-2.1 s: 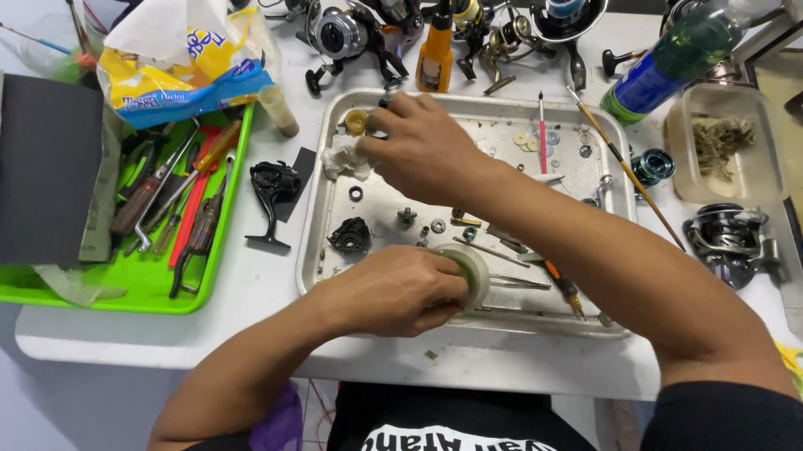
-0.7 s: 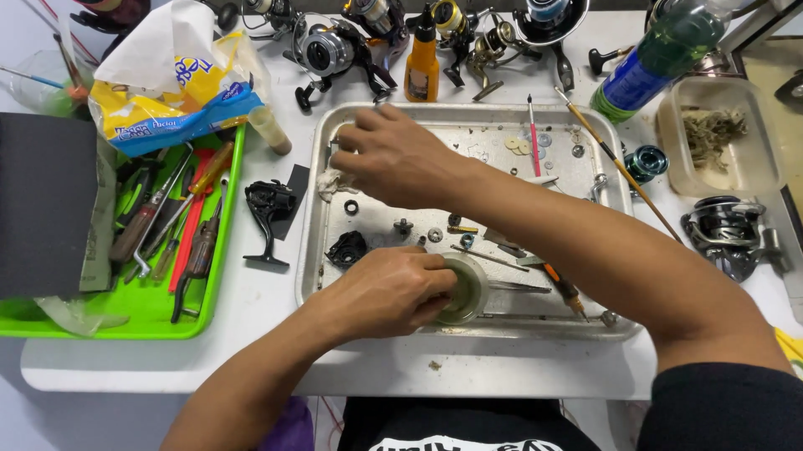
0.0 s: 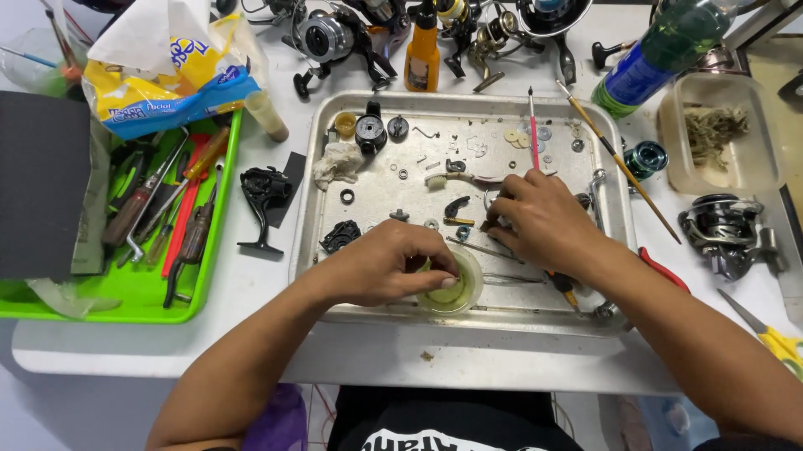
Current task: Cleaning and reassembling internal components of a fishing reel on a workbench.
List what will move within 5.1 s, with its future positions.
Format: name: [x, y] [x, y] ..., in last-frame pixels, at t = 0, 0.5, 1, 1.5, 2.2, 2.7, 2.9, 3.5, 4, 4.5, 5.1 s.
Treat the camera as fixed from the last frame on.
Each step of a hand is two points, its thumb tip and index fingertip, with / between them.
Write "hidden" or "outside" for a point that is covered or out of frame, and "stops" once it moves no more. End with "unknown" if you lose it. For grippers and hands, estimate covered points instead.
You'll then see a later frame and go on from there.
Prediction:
small brass pinion gear: [486, 227] [507, 242] [475, 270] [467, 258] [487, 262] [478, 271] [477, 277] [475, 281] [478, 285] [484, 261] [475, 277]
left hand: [452, 276]/[456, 275] [462, 277]/[469, 277] [469, 275]/[478, 278] [463, 261]/[473, 264] [467, 266]/[474, 263] [470, 273]/[482, 270] [470, 276]/[481, 278] stops
right hand: [495, 231]/[497, 218] [509, 242]/[518, 231] [483, 264]/[477, 268] [485, 257]/[467, 257] [505, 270]/[488, 253] [481, 276]/[481, 268] [480, 280]/[483, 270] [475, 284]/[482, 275] [476, 289]/[485, 281] [485, 265]/[493, 257] [473, 285]/[479, 275]

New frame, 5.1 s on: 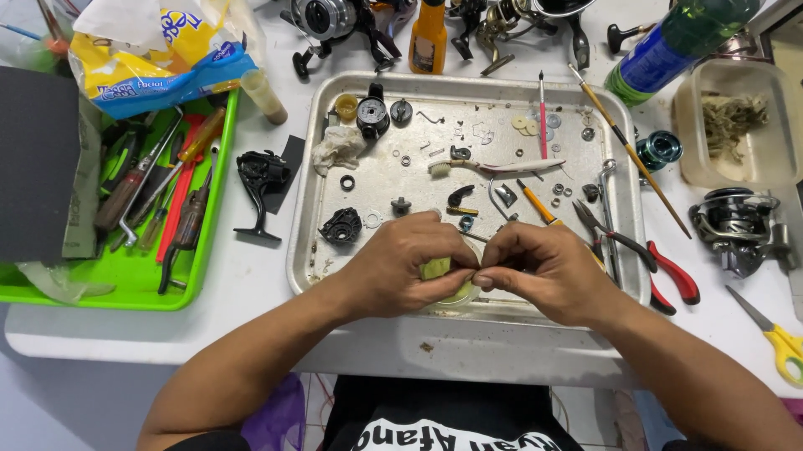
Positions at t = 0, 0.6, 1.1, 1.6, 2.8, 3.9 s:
right hand: [475, 278]/[482, 269] [487, 264]/[491, 256] [484, 268]/[490, 260] [480, 281]/[486, 272] [485, 271]/[491, 263] [502, 259]/[507, 252]

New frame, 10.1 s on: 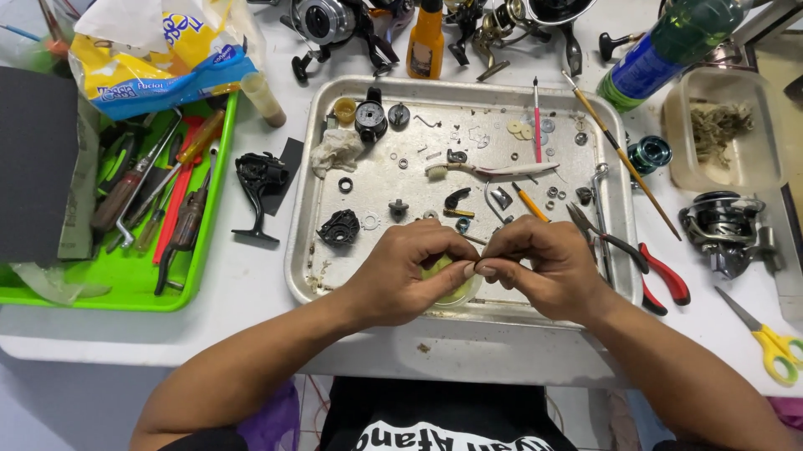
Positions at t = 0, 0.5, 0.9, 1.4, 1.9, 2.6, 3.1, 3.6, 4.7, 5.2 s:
right hand: [479, 265]/[485, 255] [492, 254]/[500, 250] [491, 261]/[495, 253] [490, 254]/[494, 251] [486, 262]/[490, 261] [491, 278]/[493, 277] [495, 259]/[498, 260] [482, 286]/[487, 283] [487, 268]/[487, 268] [484, 268]/[483, 268]

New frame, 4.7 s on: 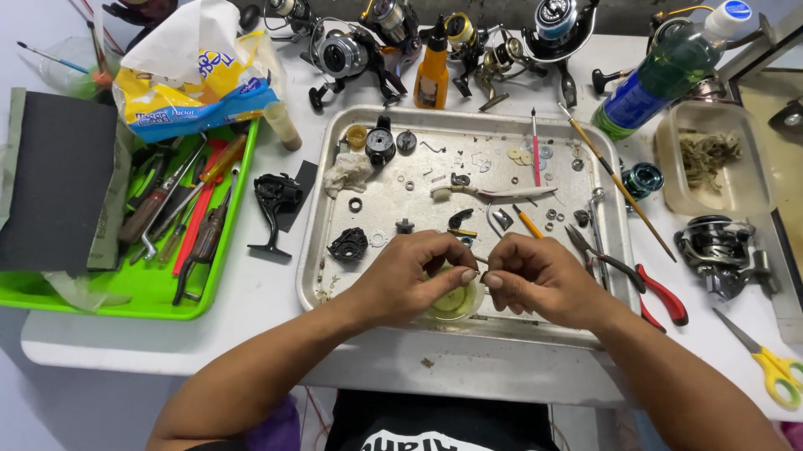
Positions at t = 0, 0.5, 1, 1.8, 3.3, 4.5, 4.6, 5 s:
right hand: [488, 281]/[488, 282] [485, 282]/[484, 282] [483, 290]/[487, 292] [489, 280]/[495, 286] [488, 265]/[491, 273] [491, 269]/[498, 278] [486, 281]/[490, 285] [492, 268]/[494, 276]

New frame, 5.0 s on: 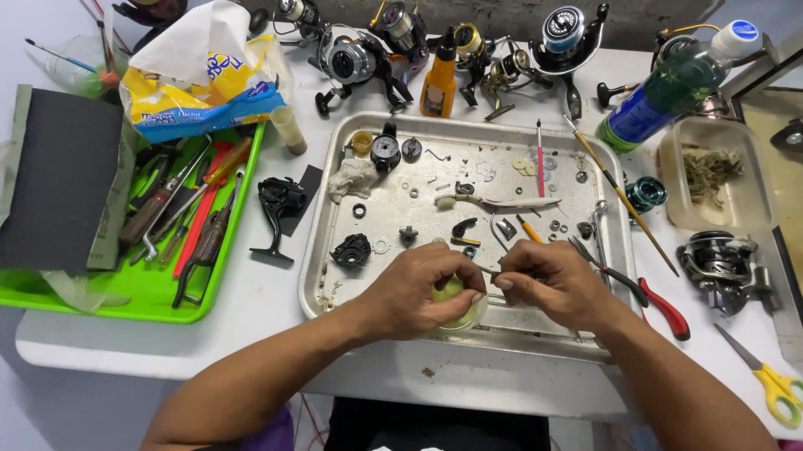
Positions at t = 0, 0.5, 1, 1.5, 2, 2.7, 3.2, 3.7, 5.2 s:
small brass pinion gear: [494, 277] [489, 295] [489, 276] [492, 295] [499, 271] [505, 265] [482, 300] [500, 276] [489, 270]
right hand: [498, 279]/[499, 287] [490, 297]/[498, 304] [492, 278]/[496, 286] [494, 296]/[494, 297] [503, 276]/[504, 282] [509, 268]/[511, 271] [482, 298]/[487, 298] [505, 278]/[506, 278] [496, 271]/[497, 276]

